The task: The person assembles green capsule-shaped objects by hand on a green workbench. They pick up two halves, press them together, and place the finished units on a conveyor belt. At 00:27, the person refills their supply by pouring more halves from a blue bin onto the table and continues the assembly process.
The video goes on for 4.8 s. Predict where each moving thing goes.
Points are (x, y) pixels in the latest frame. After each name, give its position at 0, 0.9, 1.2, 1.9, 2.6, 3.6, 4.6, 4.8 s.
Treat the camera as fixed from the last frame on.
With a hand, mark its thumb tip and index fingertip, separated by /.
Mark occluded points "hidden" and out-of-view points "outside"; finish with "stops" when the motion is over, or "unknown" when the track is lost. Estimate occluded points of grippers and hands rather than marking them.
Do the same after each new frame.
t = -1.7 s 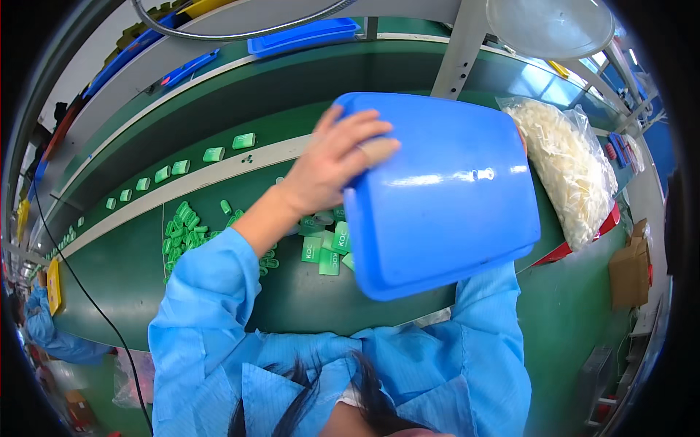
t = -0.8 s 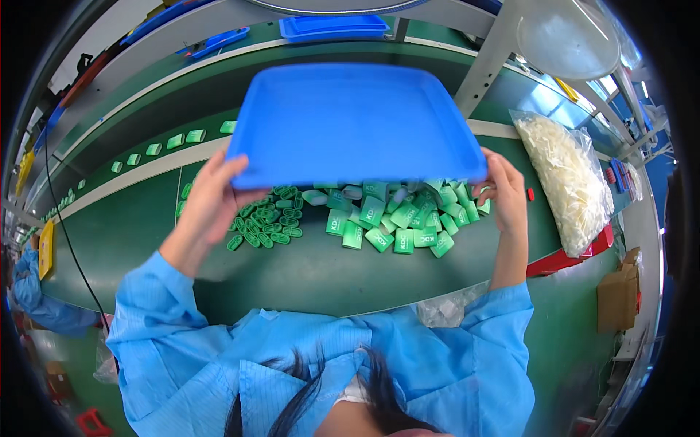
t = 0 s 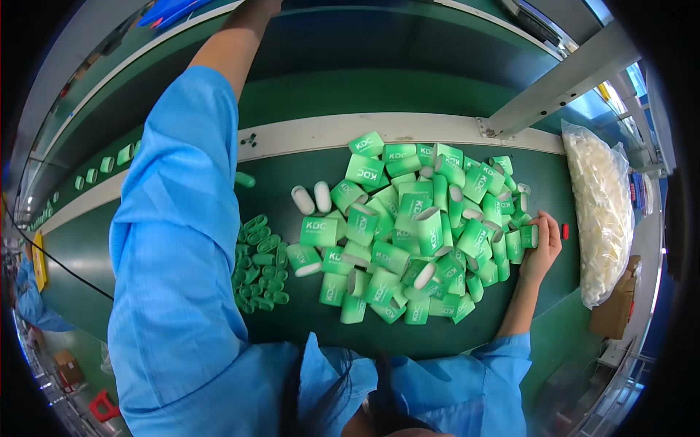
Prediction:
pile of green oval caps: (259, 265) (259, 265) (214, 254) (232, 265) stops
green KDC shell: hidden hidden (287, 217) (303, 177) (278, 172) (261, 189) (254, 182) (255, 122)
green oval cap: hidden (225, 200) (225, 200) (245, 180) (220, 186) (228, 196) (233, 181) hidden
left hand: outside (127, 233)/(125, 208) (171, 179)/(183, 155) (261, 175)/(263, 157) (238, 171)/(254, 152) (255, 191)/(265, 171) (262, 178)/(271, 157) (257, 114)/(261, 102)
right hand: (543, 220)/(540, 212) (297, 323)/(286, 316) (270, 299)/(268, 289) (310, 185)/(323, 163) (287, 174)/(293, 154) (284, 189)/(290, 162) (279, 185)/(290, 156) (310, 148)/(327, 126)

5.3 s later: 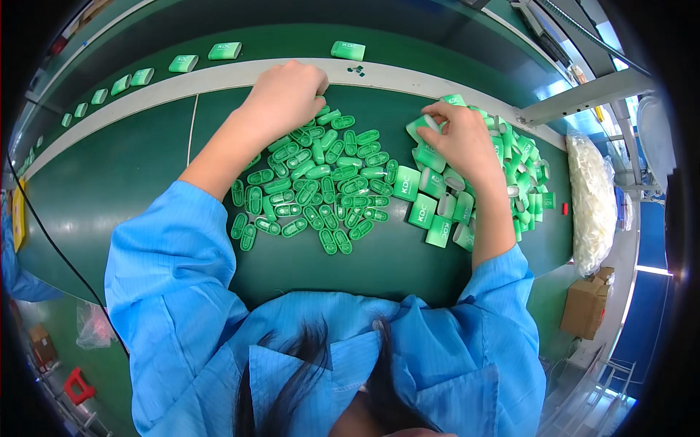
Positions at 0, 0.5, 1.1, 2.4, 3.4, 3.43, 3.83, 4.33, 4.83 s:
green KDC shell: (423, 129) (410, 87) (389, 100) (297, 50) stops
green KDC shell: hidden hidden hidden (436, 126) (385, 112) (385, 108) (388, 109) (391, 110) (392, 58)
green oval cap: (323, 110) (363, 84) (366, 92) hidden hidden hidden hidden hidden hidden
green oval cap: hidden hidden hidden (303, 96) (357, 91) (359, 90) (365, 100) (371, 105) hidden
left hand: (315, 102)/(313, 91) (360, 83)/(369, 69) (363, 99)/(365, 82) (298, 103)/(295, 84) (358, 99)/(362, 93) (358, 98)/(362, 92) (364, 111)/(366, 96) (368, 120)/(368, 97) (312, 97)/(310, 80)
right hand: (422, 128)/(430, 111) (401, 88)/(397, 74) (378, 109)/(374, 101) (415, 83)/(417, 61) (381, 130)/(390, 112) (382, 126)/(388, 108) (384, 120)/(381, 102) (392, 122)/(392, 102) (395, 63)/(399, 60)

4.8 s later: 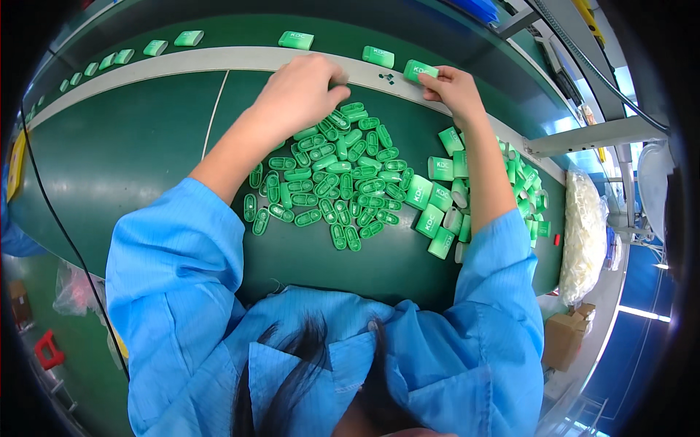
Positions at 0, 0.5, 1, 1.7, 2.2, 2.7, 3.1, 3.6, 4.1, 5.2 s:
green KDC shell: (421, 72) (320, 43) stops
green KDC shell: (441, 168) (440, 168) (413, 118) (414, 124) (416, 122) (414, 135) (429, 81) (393, 61) stops
green KDC shell: hidden hidden hidden hidden hidden hidden (442, 163) (440, 163) (421, 120) (416, 118)
green oval cap: hidden (353, 111) (387, 99) (396, 116) (398, 117) hidden hidden hidden hidden hidden
green oval cap: hidden hidden hidden hidden hidden hidden hidden (350, 112) (377, 101) (395, 112)
left hand: (342, 95)/(342, 78) (333, 127)/(345, 117) (387, 108)/(393, 97) (393, 126)/(395, 107) (393, 129)/(396, 104) (391, 137)/(396, 111) (355, 92)/(356, 71) (346, 111)/(346, 98) (378, 102)/(385, 84) (389, 124)/(395, 101)
right hand: (421, 77)/(424, 75) (447, 171)/(436, 142) (409, 130)/(411, 113) (409, 132)/(409, 117) (408, 135)/(413, 116) (406, 139)/(412, 124) (422, 86)/(426, 84) (443, 153)/(459, 149) (411, 139)/(416, 125) (410, 131)/(410, 114)

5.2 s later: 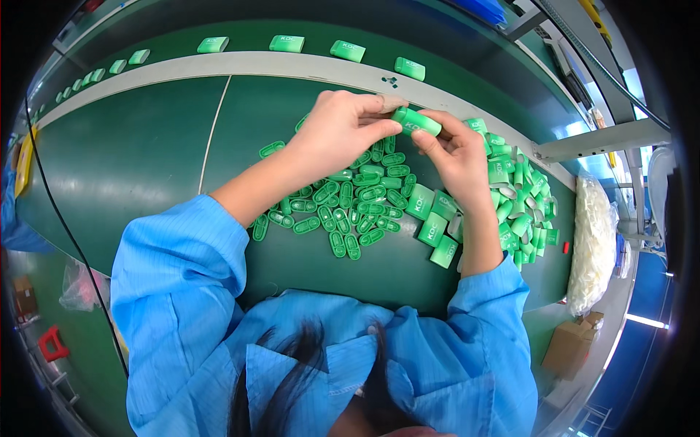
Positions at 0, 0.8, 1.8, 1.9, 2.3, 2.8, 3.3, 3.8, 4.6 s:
green KDC shell: (419, 122) (438, 68) (346, 54) stops
green KDC shell: hidden (452, 138) (439, 130) (438, 133) (423, 127) (424, 118) (455, 116) (447, 111) (434, 104)
left hand: (393, 128)/(399, 105) (374, 132)/(373, 118) (367, 118)/(372, 115) (373, 113)/(374, 111) (329, 66)/(336, 62) (345, 138)/(356, 130) (421, 89)/(422, 85) (416, 83)/(420, 80) (424, 100)/(420, 103)
right hand: (415, 135)/(415, 118) (448, 78)/(455, 74) (431, 134)/(436, 117) (430, 132)/(434, 112) (421, 138)/(428, 122) (426, 126)/(432, 111) (457, 119)/(459, 108) (454, 111)/(454, 96) (448, 105)/(448, 91)

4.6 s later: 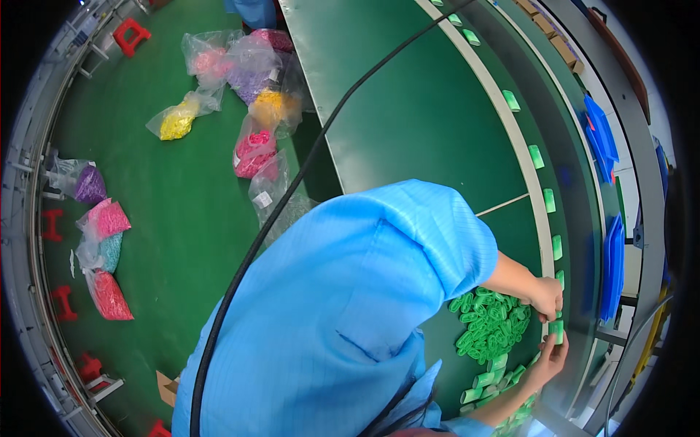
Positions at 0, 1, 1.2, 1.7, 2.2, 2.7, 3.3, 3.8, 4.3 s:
green KDC shell: (556, 331) (564, 340) (562, 338) (559, 333) (585, 323) stops
green KDC shell: hidden hidden hidden hidden hidden (543, 349) (546, 335) (543, 336) (560, 313)
green oval cap: hidden hidden hidden hidden (520, 263) (549, 318) (546, 320) hidden hidden
left hand: (551, 321)/(547, 320) (544, 322)/(550, 315) (540, 322)/(550, 314) (532, 316)/(549, 305) (517, 261)/(523, 255) (548, 322)/(552, 317) (541, 325)/(546, 316) (533, 327)/(549, 318) (525, 269)/(533, 267)
right hand: (554, 336)/(560, 330) (542, 335)/(550, 325) (541, 334)/(549, 325) (541, 326)/(546, 322) (552, 326)/(558, 324) (536, 352)/(542, 350) (539, 337)/(549, 332) (536, 339)/(546, 336) (560, 316)/(563, 315)

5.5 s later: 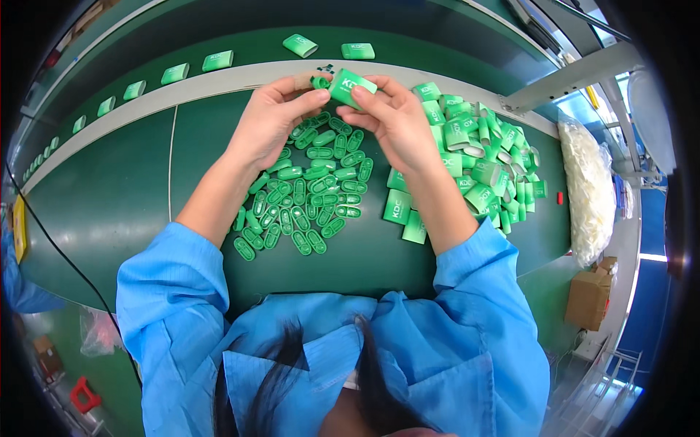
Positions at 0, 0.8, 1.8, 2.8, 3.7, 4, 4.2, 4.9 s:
green KDC shell: (353, 88) (349, 99) (319, 52) stops
green KDC shell: hidden hidden hidden (359, 97) (365, 101) (359, 100) (357, 101) (379, 53)
green oval cap: (320, 83) (337, 95) hidden hidden hidden hidden hidden hidden
green oval cap: hidden hidden (309, 124) (331, 88) (344, 98) (338, 97) hidden hidden
left hand: (323, 93)/(330, 79) (336, 107)/(333, 86) (299, 129)/(295, 122) (332, 99)/(338, 89) (343, 112)/(343, 90) (339, 119)/(338, 86) (339, 128)/(330, 81) (271, 129)/(267, 126)
right hand: (358, 89)/(353, 79) (362, 106)/(362, 87) (407, 60)/(416, 52) (363, 102)/(360, 85) (366, 114)/(365, 90) (364, 112)/(364, 90) (359, 114)/(365, 92) (391, 52)/(403, 39)

